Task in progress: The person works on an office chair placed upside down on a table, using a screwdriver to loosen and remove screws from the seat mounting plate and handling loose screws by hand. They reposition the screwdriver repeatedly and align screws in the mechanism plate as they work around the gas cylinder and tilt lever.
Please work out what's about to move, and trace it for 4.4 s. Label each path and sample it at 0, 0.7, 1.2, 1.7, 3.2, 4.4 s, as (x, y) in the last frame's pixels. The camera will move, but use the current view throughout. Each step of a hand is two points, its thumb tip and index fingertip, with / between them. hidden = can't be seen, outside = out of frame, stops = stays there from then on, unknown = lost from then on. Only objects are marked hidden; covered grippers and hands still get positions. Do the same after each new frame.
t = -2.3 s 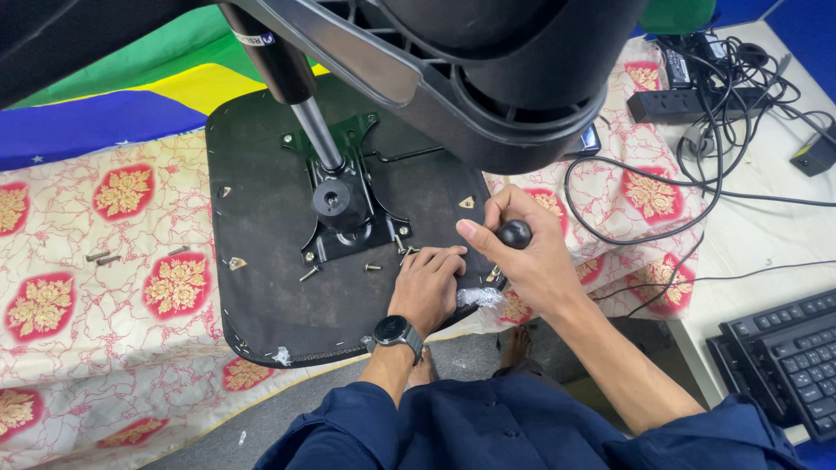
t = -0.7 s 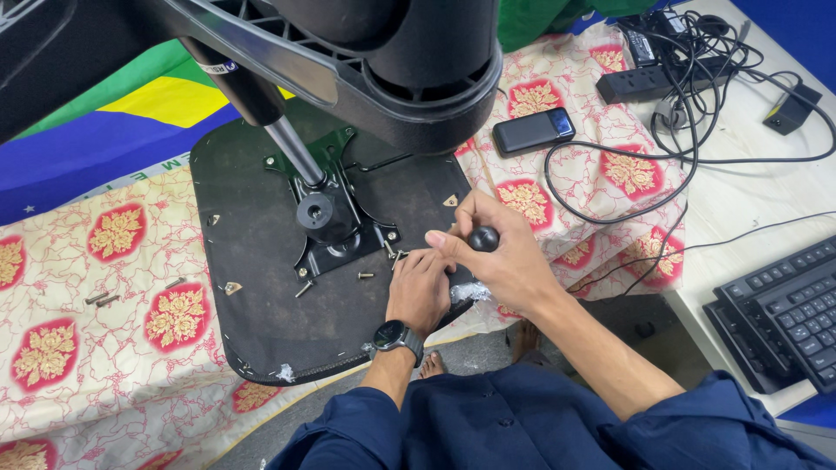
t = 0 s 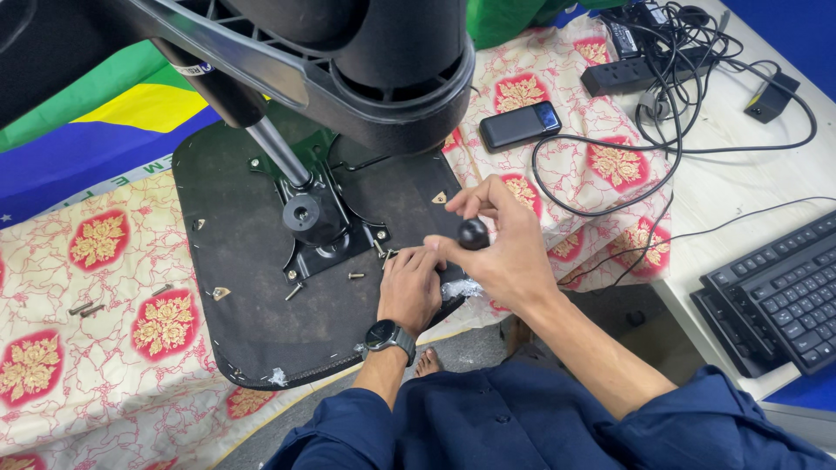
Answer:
black-handled screwdriver: (473, 238) (499, 219) (485, 211) (487, 202) (538, 198) (555, 193)
small metal screw: (379, 248) (379, 248) (379, 248) (379, 248) (384, 242) (443, 194)
left hand: (431, 274)/(438, 268) (426, 272)/(436, 265) (412, 258)/(419, 256) (362, 258)/(356, 252) (392, 244)/(374, 215) (435, 203)/(433, 193)
right hand: (434, 240)/(471, 219) (473, 216)/(507, 195) (465, 205)/(481, 181) (475, 190)/(478, 165) (558, 155)/(586, 167) (580, 151)/(602, 163)

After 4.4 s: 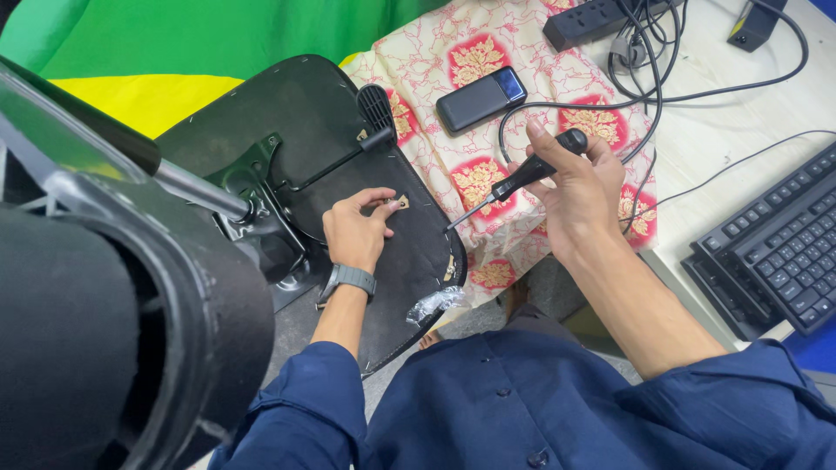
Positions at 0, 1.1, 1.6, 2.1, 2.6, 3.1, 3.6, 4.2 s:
black-handled screwdriver: (517, 179) (441, 150) (432, 152) (404, 153) (387, 139) (404, 133) hidden hidden
left hand: (394, 202)/(390, 191) (405, 206)/(401, 198) (406, 204)/(401, 196) (392, 206)/(381, 195) (356, 240)/(356, 230) (367, 261)/(352, 232) stops
right hand: (537, 130)/(563, 138) (432, 142)/(458, 103) (416, 149)/(440, 104) (358, 137)/(394, 122) (365, 126)/(373, 116) (383, 99)/(381, 81) (367, 120)/(359, 98) (378, 113)/(382, 99)

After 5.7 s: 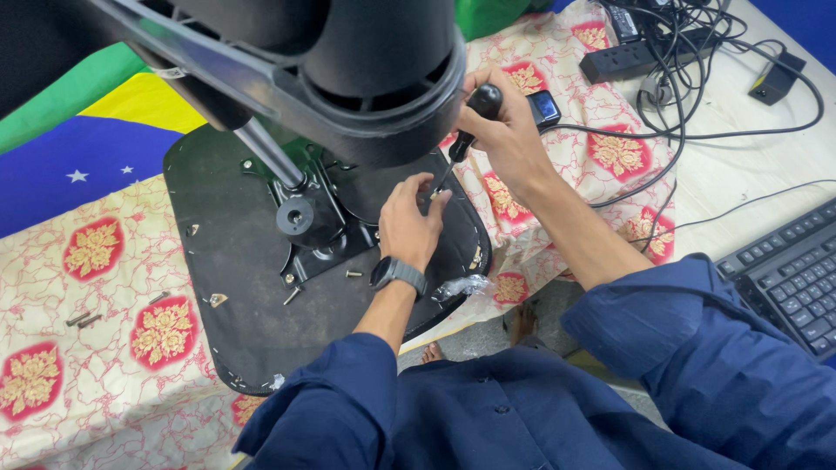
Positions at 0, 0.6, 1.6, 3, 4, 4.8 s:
black-handled screwdriver: (464, 140) (505, 139) (512, 153) (511, 158) (497, 147) (458, 140)
small metal screw: (431, 197) (450, 192) (435, 193) stops
left hand: (445, 197)/(427, 180) (429, 199)/(445, 179) (439, 196)/(442, 176) (438, 200)/(439, 172) (428, 207)/(443, 167) (451, 241)/(430, 271)
right hand: (452, 106)/(464, 100) (503, 93)/(516, 95) (517, 106)/(528, 111) (511, 113)/(524, 116) (483, 126)/(502, 110) (444, 136)/(460, 108)

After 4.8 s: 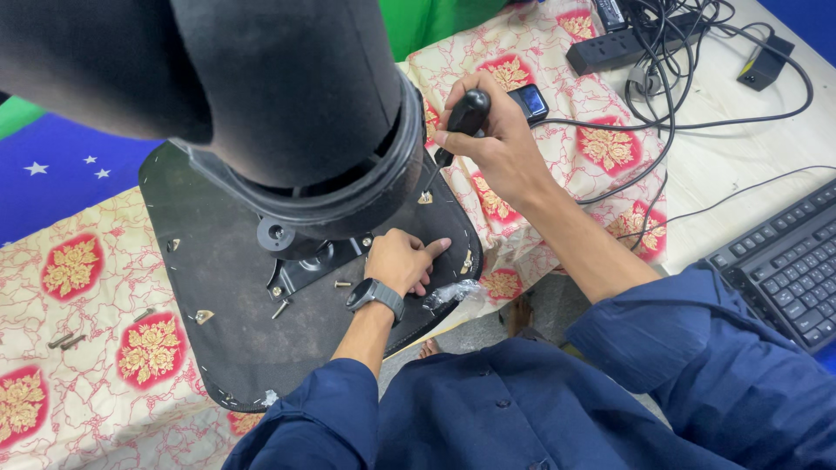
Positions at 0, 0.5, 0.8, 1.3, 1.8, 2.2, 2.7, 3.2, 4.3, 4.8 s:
black-handled screwdriver: (452, 141) (440, 144) (433, 133) (437, 140) (431, 141) (440, 154) (430, 141) (447, 143) (451, 155) (448, 154)
left hand: (447, 241)/(427, 272) (447, 242)/(427, 274) (447, 241)/(428, 272) (450, 241)/(430, 272) (460, 250)/(434, 274) (460, 252)/(433, 274) (459, 250)/(432, 272) (465, 246)/(439, 275) (477, 259)/(446, 282) (476, 258)/(446, 282)
right hand: (437, 137)/(453, 108) (416, 134)/(450, 110) (408, 115)/(411, 103) (404, 124)/(426, 114) (403, 134)/(410, 106) (401, 145)/(432, 135) (399, 136)/(421, 123) (422, 137)/(438, 115) (441, 127)/(439, 120) (434, 137)/(442, 119)

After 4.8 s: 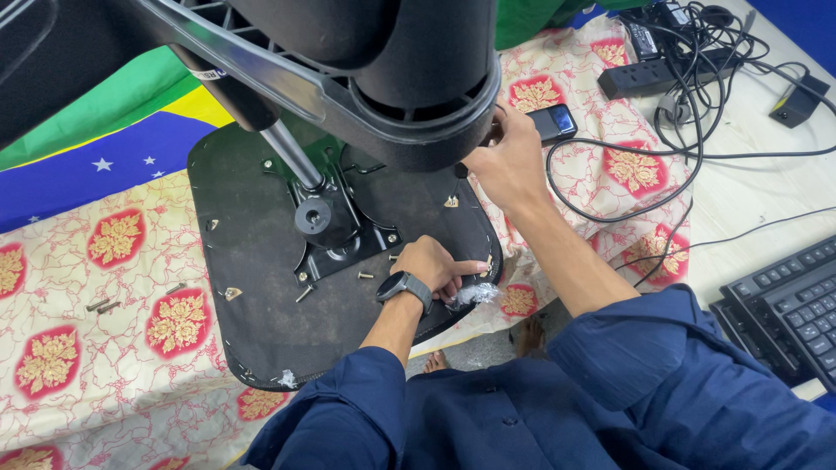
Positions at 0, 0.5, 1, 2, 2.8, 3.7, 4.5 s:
right hand: (454, 144)/(464, 127) (454, 130)/(451, 111) (440, 152)/(454, 127) (448, 141)/(452, 116) (439, 149)/(449, 112) (444, 129)/(438, 111) (449, 136)/(450, 116)

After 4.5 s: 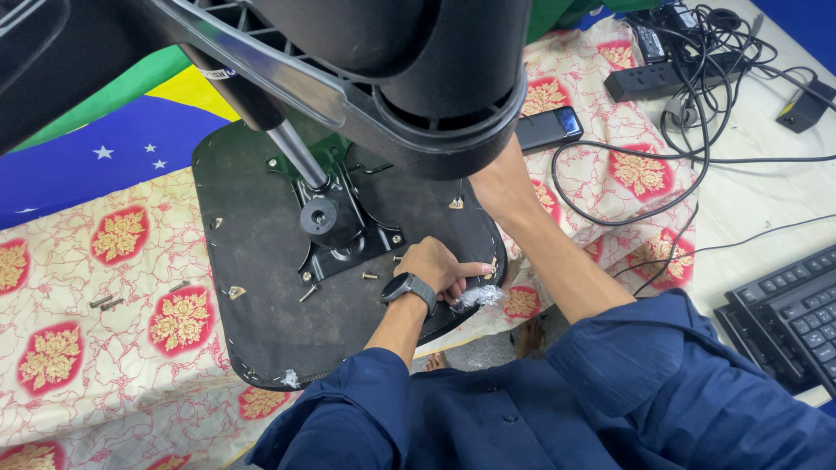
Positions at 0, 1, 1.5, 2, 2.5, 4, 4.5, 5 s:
black-handled screwdriver: hidden (471, 172) (455, 173) (460, 172) (468, 175) (469, 160) (452, 170) (459, 168)
right hand: (455, 136)/(456, 116) (460, 142)/(462, 149) (440, 156)/(448, 131) (450, 148)/(447, 133) (451, 142)/(456, 131) (435, 156)/(458, 132) (430, 153)/(431, 125) (444, 157)/(448, 156)

